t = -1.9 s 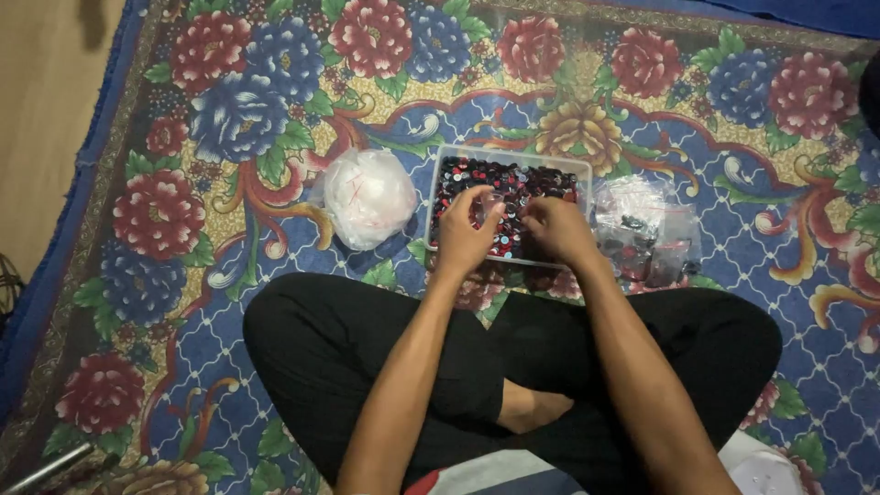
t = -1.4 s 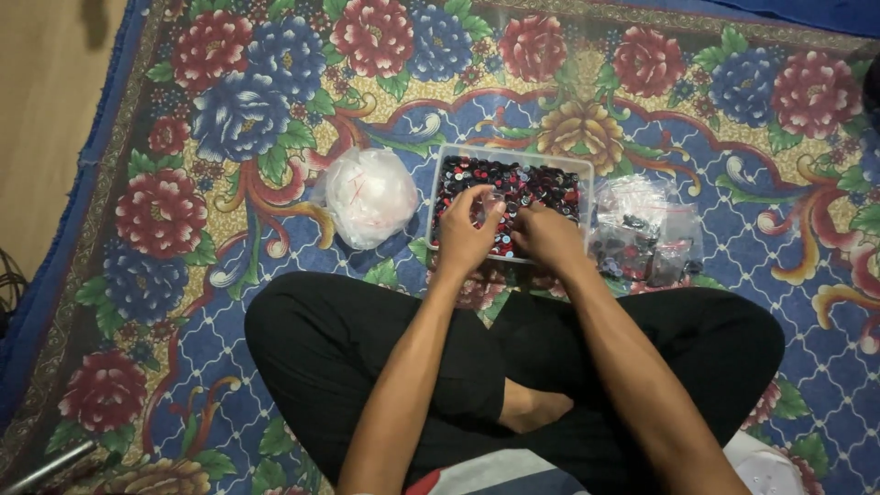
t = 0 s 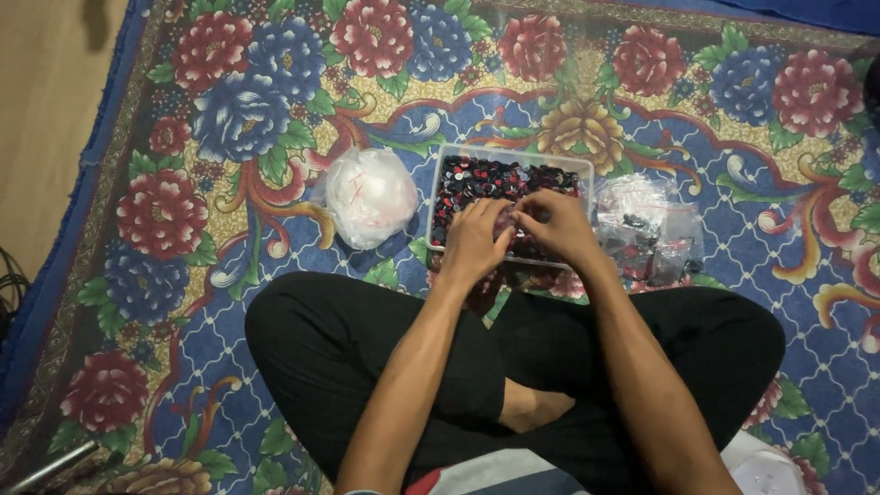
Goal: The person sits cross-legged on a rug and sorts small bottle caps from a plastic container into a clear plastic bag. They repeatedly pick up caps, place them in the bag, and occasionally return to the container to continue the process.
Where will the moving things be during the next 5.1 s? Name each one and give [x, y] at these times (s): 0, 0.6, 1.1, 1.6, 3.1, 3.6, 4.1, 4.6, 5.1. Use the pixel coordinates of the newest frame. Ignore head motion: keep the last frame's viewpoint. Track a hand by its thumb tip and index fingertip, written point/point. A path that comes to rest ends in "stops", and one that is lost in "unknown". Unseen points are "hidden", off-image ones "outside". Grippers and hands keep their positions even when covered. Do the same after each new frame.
small clear zip bag: [506, 220] [488, 209] [488, 210] [490, 210] [498, 217] [491, 214] [492, 215] stops
left hand: [511, 233]/[510, 204] [504, 211]/[494, 192] [503, 209]/[493, 192] [503, 211]/[494, 193] [509, 223]/[500, 198] [506, 217]/[495, 195] [506, 219]/[496, 199] [511, 227]/[506, 203] [510, 220]/[503, 200]

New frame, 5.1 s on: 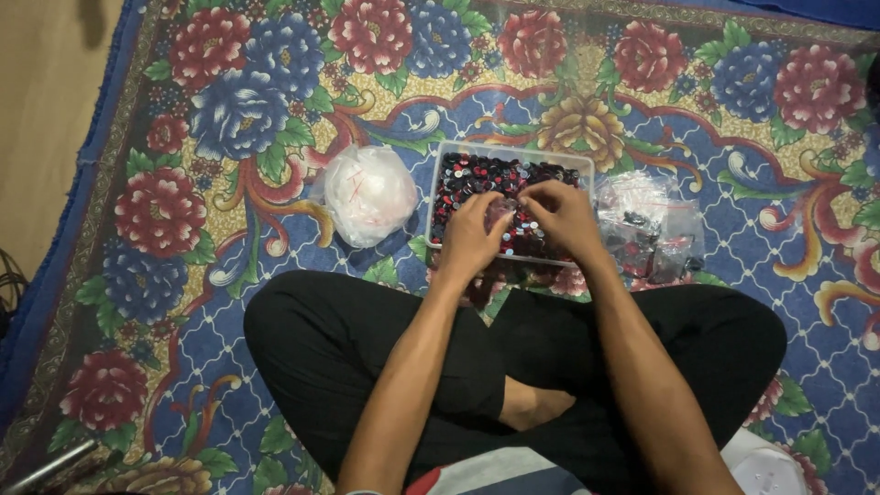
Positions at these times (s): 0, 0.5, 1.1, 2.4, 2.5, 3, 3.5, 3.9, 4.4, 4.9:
small clear zip bag: [499, 214] [479, 205] [481, 206] [498, 213] [496, 212] [489, 210] [490, 209] [493, 214] [500, 216] [491, 208]
left hand: [510, 217]/[503, 197] [495, 203]/[484, 186] [496, 203]/[485, 187] [507, 220]/[502, 199] [506, 217]/[501, 195] [500, 211]/[492, 192] [501, 212]/[492, 192] [505, 220]/[496, 198] [509, 224]/[504, 199] [502, 211]/[493, 192]
right hand: [519, 204]/[518, 197] [512, 229]/[505, 217] [509, 232]/[510, 224] [511, 204]/[510, 195] [515, 201]/[514, 194] [503, 249]/[504, 242] [504, 244]/[504, 239] [522, 203]/[523, 195] [513, 215]/[510, 207] [509, 240]/[505, 230]

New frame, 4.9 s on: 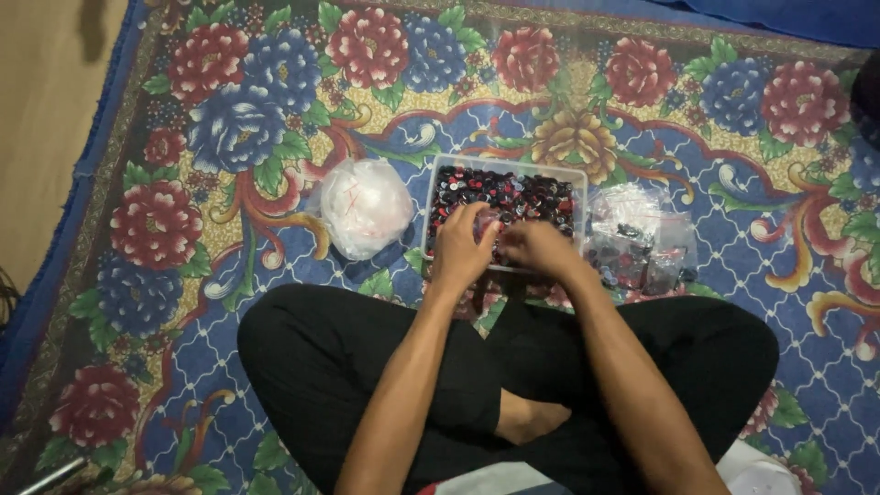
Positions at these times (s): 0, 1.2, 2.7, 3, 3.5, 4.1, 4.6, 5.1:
small clear zip bag: [487, 224] [489, 228] [500, 229] [511, 219] [512, 232] [509, 235] [507, 232] [510, 226]
left hand: [497, 227]/[488, 208] [500, 230]/[491, 211] [511, 244]/[505, 213] [501, 228]/[501, 211] [503, 222]/[504, 214] [506, 222]/[507, 219] [503, 219]/[503, 215] [499, 214]/[502, 210]
right hand: [505, 255]/[501, 244] [509, 262]/[508, 258] [515, 229]/[513, 223] [527, 209]/[528, 206] [520, 216]/[518, 211] [512, 225]/[510, 220] [512, 223]/[512, 216] [516, 215]/[519, 211]

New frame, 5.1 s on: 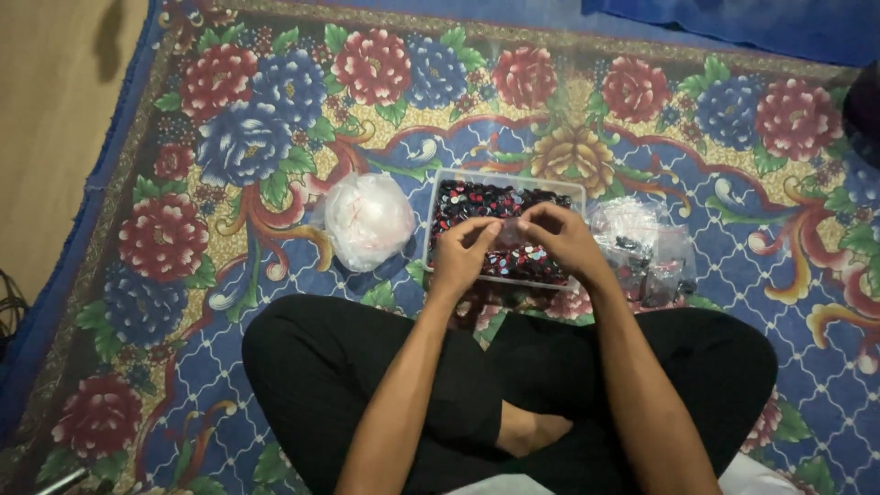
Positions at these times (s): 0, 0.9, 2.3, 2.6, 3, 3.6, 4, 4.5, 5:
small clear zip bag: [509, 237] [640, 229] [629, 242] stops
left hand: [498, 225]/[501, 221] [362, 217]/[362, 216] [501, 236]/[493, 227] [504, 240]/[497, 226] [501, 252]/[494, 224] [497, 253]/[496, 238] [501, 260]/[496, 242] [505, 248]/[509, 247] [500, 254]/[498, 245]
right hand: [515, 226]/[518, 222] [652, 202]/[656, 201] [509, 238]/[511, 213] [497, 248]/[499, 210] [494, 242]/[500, 209] [507, 223]/[516, 208] [513, 221]/[521, 219] [504, 235]/[506, 224] [503, 244]/[503, 238]

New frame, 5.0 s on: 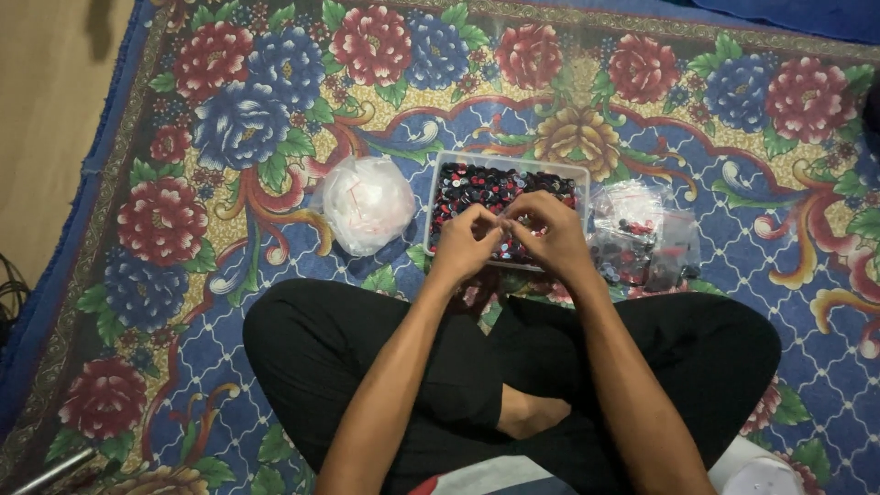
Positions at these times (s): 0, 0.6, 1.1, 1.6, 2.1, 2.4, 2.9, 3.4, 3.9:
small clear zip bag: [502, 230] [499, 226] [497, 227] [506, 233] [501, 230] [495, 233] [493, 234] [493, 231] [469, 210]
left hand: [503, 235]/[501, 226] [513, 240]/[510, 205] [507, 223]/[506, 209] [518, 235]/[521, 225] [517, 236]/[510, 218] [513, 239]/[506, 230] [511, 246]/[505, 229] [509, 240]/[506, 224] [486, 211]/[478, 193]
right hand: [506, 225]/[506, 219] [512, 230]/[515, 220] [512, 234]/[515, 225] [513, 260]/[501, 194] [510, 245]/[494, 202] [512, 249]/[489, 213] [505, 247]/[485, 206] [505, 242]/[490, 205] [552, 209]/[542, 178]

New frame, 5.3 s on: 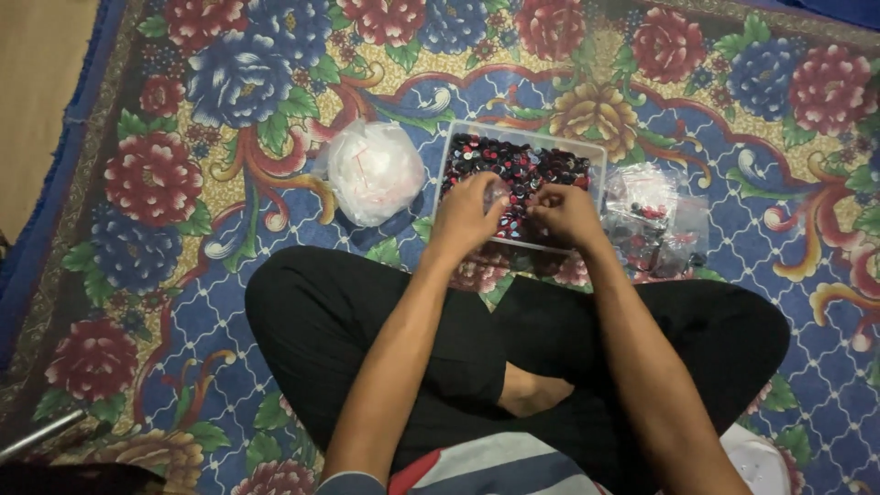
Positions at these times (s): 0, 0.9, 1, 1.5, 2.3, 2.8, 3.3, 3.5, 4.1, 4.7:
small clear zip bag: [495, 195] [507, 205] [512, 204] [512, 203] [493, 180] [506, 195] [514, 202] [510, 196] [494, 178] [498, 186]
left hand: [505, 205]/[499, 183] [513, 212]/[513, 190] [519, 211]/[518, 189] [524, 217]/[525, 189] [508, 180]/[502, 164] [517, 204]/[514, 177] [521, 214]/[522, 185] [520, 208]/[517, 180] [509, 183]/[501, 165] [513, 193]/[507, 173]
right hand: [531, 213]/[532, 205] [528, 198]/[532, 179] [525, 199]/[530, 183] [529, 206]/[524, 197] [538, 219]/[536, 210] [540, 195]/[541, 186] [528, 203]/[528, 194] [542, 186]/[540, 179] [517, 219]/[522, 216] [547, 186]/[546, 179]

